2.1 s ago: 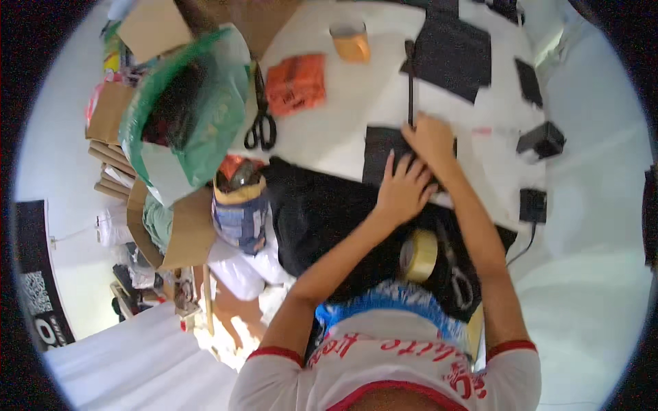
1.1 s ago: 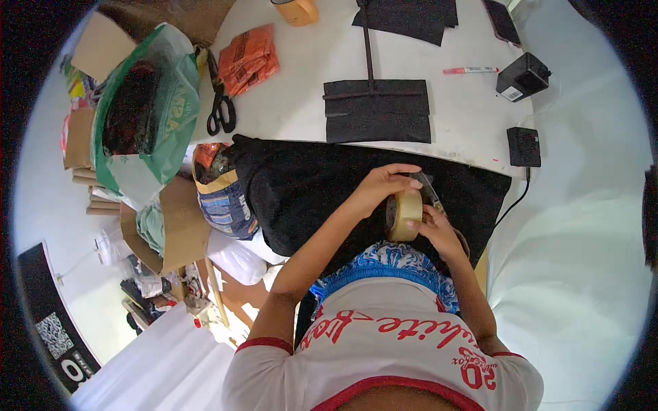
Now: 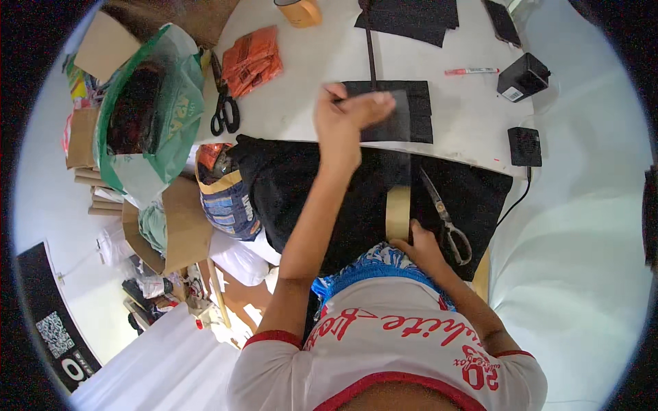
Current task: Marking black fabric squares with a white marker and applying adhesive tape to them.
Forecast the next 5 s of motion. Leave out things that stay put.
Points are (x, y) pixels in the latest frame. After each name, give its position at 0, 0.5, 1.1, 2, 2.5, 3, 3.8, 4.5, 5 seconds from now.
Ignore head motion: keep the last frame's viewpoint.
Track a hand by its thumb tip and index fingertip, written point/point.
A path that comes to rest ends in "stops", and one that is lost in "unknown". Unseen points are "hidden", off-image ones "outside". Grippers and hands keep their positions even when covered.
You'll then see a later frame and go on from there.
metal scissors with worn handles: (445, 218) (444, 217) (483, 203) (453, 190) (461, 210) stops
strip of clear tape: (398, 139) (404, 139) (396, 136) (381, 113) (457, 193) (442, 180) (382, 119) (373, 113) (364, 113)
left hand: (380, 99)/(347, 93) (396, 93)/(391, 75) (384, 90)/(384, 74) (362, 68)/(366, 57) (447, 200)/(465, 179) (396, 205)/(408, 196) (330, 116)/(323, 102) (330, 112)/(319, 108) (393, 126)/(391, 102)
right hand: (395, 240)/(405, 225) (445, 256)/(451, 239) (512, 250)/(511, 203) (475, 215)/(474, 196) (483, 171)/(450, 173) (484, 141)/(476, 134) (441, 115)/(441, 114) (423, 112)/(434, 115) (391, 133)/(391, 110)

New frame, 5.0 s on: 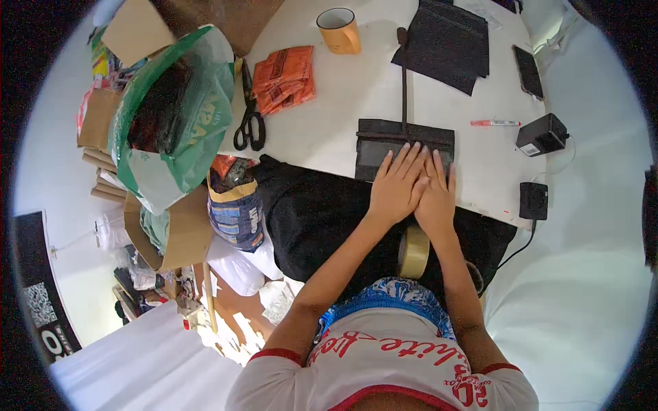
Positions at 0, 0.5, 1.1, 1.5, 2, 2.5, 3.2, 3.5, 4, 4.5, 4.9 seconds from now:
black fabric square: (404, 151) (404, 151) (388, 165) (387, 178) (426, 163) (448, 141) (441, 149) (442, 152) (438, 151) (437, 168) (430, 173)
strip of clear tape: (396, 157) (386, 154) (384, 169) (385, 185) (431, 174) (453, 145) (449, 151) (448, 155) (443, 153) (444, 167) (436, 173)
left hand: (422, 175)/(423, 150) (422, 190)/(421, 166) (367, 187)/(348, 171) (373, 175)/(377, 170) (412, 155)/(414, 152) (434, 123)/(438, 126) (425, 126)/(431, 125) (425, 133)/(429, 134) (423, 131)/(425, 135) (412, 143)/(427, 137) (405, 146)/(422, 148)
right hand: (417, 179)/(421, 156) (437, 131)/(443, 130) (409, 134)/(424, 137) (410, 175)/(410, 172) (455, 165)/(451, 158) (475, 150)/(472, 143) (478, 152)/(470, 154) (477, 151)/(472, 152) (468, 152)/(465, 153) (481, 162)/(471, 147) (475, 165)/(470, 165)

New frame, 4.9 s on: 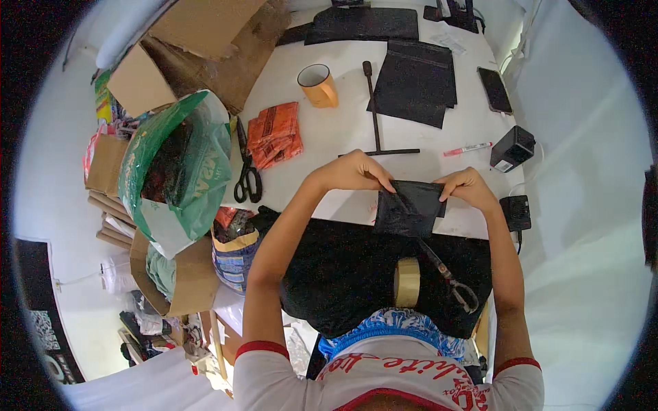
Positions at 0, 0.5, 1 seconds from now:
black fabric square: (408, 209) (415, 208) (412, 191)
strip of clear tape: (408, 209) (414, 209) (412, 191)
left hand: (378, 189)/(392, 188) (398, 193)/(389, 176) (380, 173)/(373, 173)
right hand: (447, 194)/(441, 195) (452, 191)/(450, 191) (439, 181)/(441, 185)

